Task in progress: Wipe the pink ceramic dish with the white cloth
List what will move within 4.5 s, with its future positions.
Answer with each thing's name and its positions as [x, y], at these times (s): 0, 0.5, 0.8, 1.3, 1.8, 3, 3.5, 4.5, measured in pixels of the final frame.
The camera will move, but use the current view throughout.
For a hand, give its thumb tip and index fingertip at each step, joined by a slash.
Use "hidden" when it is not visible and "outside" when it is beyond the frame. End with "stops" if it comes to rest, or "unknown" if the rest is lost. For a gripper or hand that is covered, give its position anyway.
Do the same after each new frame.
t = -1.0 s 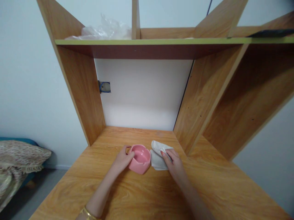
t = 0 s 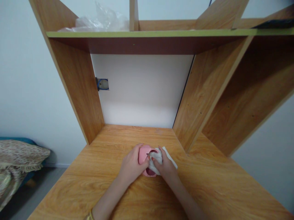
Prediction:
pink ceramic dish: [147, 161] [149, 157] [149, 158] [149, 161] [149, 159] [151, 156] stops
left hand: [147, 157]/[143, 145] [152, 166]/[142, 147] [153, 168]/[142, 147] [151, 171]/[144, 148] [150, 167]/[142, 147] [154, 172]/[144, 147] [149, 162]/[144, 152] [139, 166]/[136, 162]
right hand: [154, 158]/[158, 147] [159, 158]/[163, 148] [157, 157]/[166, 145] [159, 155]/[166, 143] [159, 157]/[162, 144] [160, 156]/[165, 144] stops

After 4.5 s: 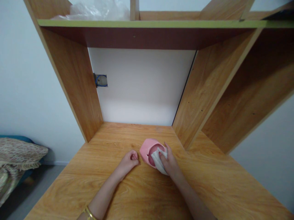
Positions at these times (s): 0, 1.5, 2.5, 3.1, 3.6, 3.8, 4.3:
left hand: [138, 163]/[136, 160] [140, 163]/[137, 160] [138, 163]/[139, 158] [138, 163]/[139, 158] [146, 170]/[144, 156] [152, 171]/[148, 156] [151, 164]/[144, 155]

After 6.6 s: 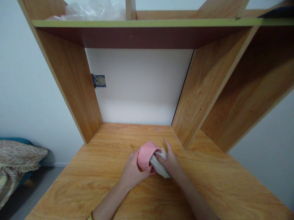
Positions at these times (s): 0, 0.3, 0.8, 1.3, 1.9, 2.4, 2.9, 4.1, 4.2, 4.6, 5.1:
pink ceramic dish: [148, 156] [149, 157] [150, 151] [149, 156] [151, 151] [148, 156] [150, 158] [148, 159] [148, 159] [150, 151] [148, 155]
left hand: [150, 167]/[145, 150] [149, 166]/[143, 148] [153, 166]/[145, 151] [150, 167]/[144, 151] [151, 166]/[142, 146] [151, 166]/[144, 151] [150, 165]/[144, 149] [150, 166]/[145, 151] [149, 166]/[146, 151] [152, 164]/[143, 145] [148, 159]/[143, 152]

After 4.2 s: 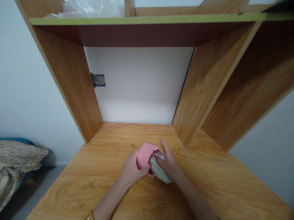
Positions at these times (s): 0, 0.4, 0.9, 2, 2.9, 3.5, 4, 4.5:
pink ceramic dish: [148, 158] [151, 150] [148, 154] [141, 146] [175, 143] stops
white cloth: [159, 168] [160, 165] [161, 163] [148, 183] stops
left hand: [150, 165]/[146, 150] [152, 163]/[143, 145] [149, 159]/[144, 151] [136, 147]/[137, 153] [142, 155]/[143, 152] [142, 156]/[144, 153] [140, 159]/[143, 157] [139, 163]/[141, 161]
right hand: [157, 155]/[161, 140] [160, 152]/[164, 139] [160, 149]/[168, 138] [155, 151]/[156, 144] [183, 147]/[183, 140] [184, 146]/[183, 141] [184, 143]/[186, 139] [156, 172]/[141, 169]

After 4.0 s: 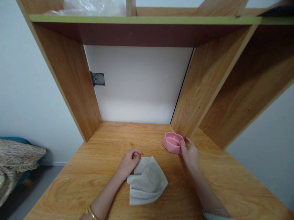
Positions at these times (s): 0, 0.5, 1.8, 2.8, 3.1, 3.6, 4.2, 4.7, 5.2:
white cloth: [147, 181] [146, 181] [145, 162] [147, 163] [146, 163] [149, 164] [179, 163] stops
left hand: [139, 157]/[142, 156] [138, 162]/[140, 159] [138, 150]/[135, 153] [142, 160]/[141, 155] [138, 162]/[138, 149] [143, 173]/[138, 147] [139, 157]/[138, 155] [136, 159]/[138, 157] [137, 160]/[138, 156]
right hand: [182, 141]/[185, 138] [155, 170]/[141, 167] [156, 155]/[154, 150] [164, 169]/[158, 166] [155, 172]/[155, 169] [160, 157]/[163, 157] [192, 162]/[188, 160] [167, 145]/[167, 144] [145, 174]/[143, 156]

